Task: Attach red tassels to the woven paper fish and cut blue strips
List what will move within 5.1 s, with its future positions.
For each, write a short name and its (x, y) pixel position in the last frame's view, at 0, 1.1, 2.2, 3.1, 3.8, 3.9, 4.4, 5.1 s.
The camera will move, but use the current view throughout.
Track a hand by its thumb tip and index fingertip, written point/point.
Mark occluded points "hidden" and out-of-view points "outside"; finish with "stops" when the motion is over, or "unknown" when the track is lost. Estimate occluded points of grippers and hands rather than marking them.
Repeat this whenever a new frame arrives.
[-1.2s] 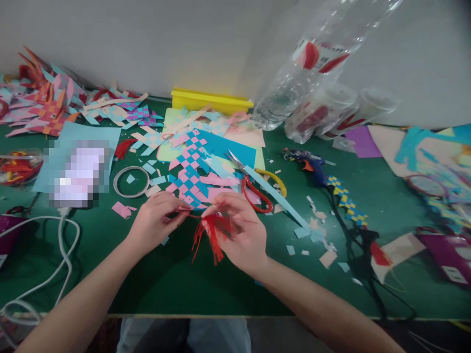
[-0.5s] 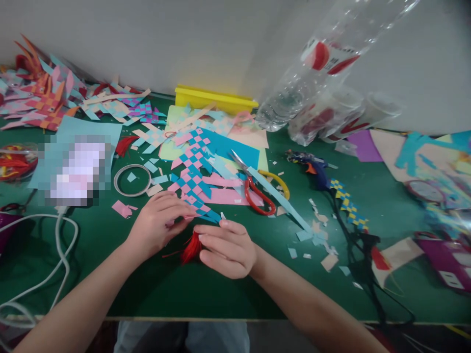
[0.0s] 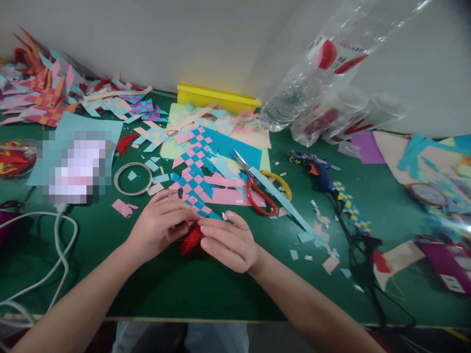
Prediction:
red tassel: (192, 240) (194, 239) (203, 251) (202, 252) (202, 249) (201, 249) (192, 222) (182, 176)
pink and blue woven paper fish: (195, 198) (195, 197) (196, 198) (196, 198) (196, 198) (197, 198) (196, 189) (193, 189)
left hand: (192, 221)/(197, 221) (195, 220)/(200, 218) (194, 223)/(203, 222) (191, 222)/(200, 218) (195, 223)/(202, 221) (195, 223)/(202, 222) (200, 218)/(199, 216) (193, 189)/(188, 193)
right hand: (210, 237)/(199, 245) (213, 234)/(202, 238) (202, 260)/(202, 265) (199, 263)/(200, 268) (199, 255)/(197, 260) (201, 253)/(199, 260) (211, 200)/(224, 168) (207, 189)/(203, 181)

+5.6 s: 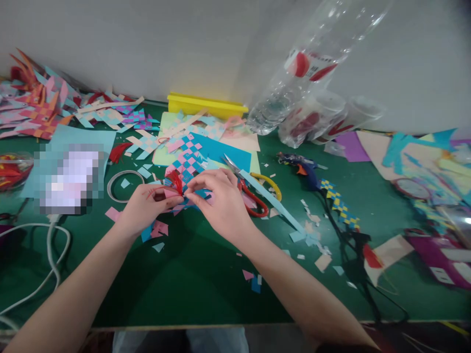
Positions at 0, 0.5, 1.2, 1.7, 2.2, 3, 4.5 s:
right hand: (189, 193)/(189, 191) (191, 191)/(188, 195) (191, 193)/(188, 196) (188, 195)/(187, 198) (193, 191)/(191, 191) (189, 193)/(190, 187) (184, 199)/(184, 201)

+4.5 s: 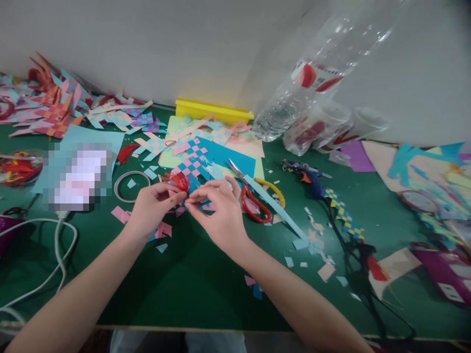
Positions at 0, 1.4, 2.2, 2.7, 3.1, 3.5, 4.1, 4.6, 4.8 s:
red tassel: (179, 183) (184, 186) (191, 190) (189, 191) (187, 189) (190, 191) (185, 189) stops
left hand: (189, 196)/(184, 194) (189, 200)/(186, 199) (189, 204)/(187, 202) stops
right hand: (190, 201)/(190, 203) (190, 200)/(198, 188) (188, 205)/(194, 207) (187, 206)/(195, 206) (188, 206)/(196, 207) stops

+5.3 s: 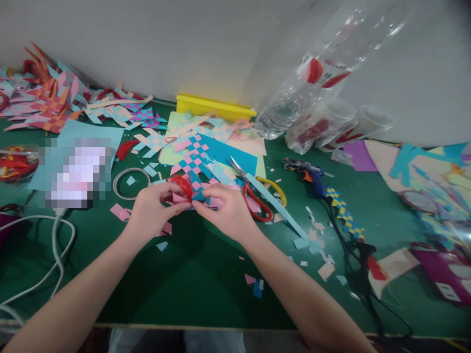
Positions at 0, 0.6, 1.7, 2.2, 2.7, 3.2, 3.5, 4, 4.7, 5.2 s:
red tassel: (183, 186) (190, 188) (194, 191) (197, 190) stops

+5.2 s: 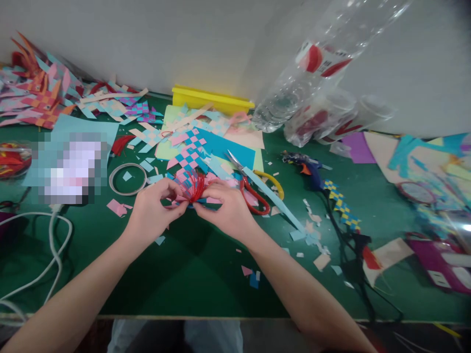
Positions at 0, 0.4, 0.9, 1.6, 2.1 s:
red tassel: (195, 187) (203, 208) (193, 258) (182, 260) (183, 259)
pink and blue woven paper fish: (193, 195) (190, 193) (185, 205) (184, 209) (184, 209)
left hand: (187, 203)/(181, 198) (183, 221)/(186, 210) (166, 246)/(184, 244) (170, 256)/(180, 247) (178, 265)/(187, 255)
right hand: (196, 203)/(194, 206) (199, 222)/(196, 220) (221, 223)/(209, 227) (196, 280)/(186, 277) (214, 256)/(205, 262)

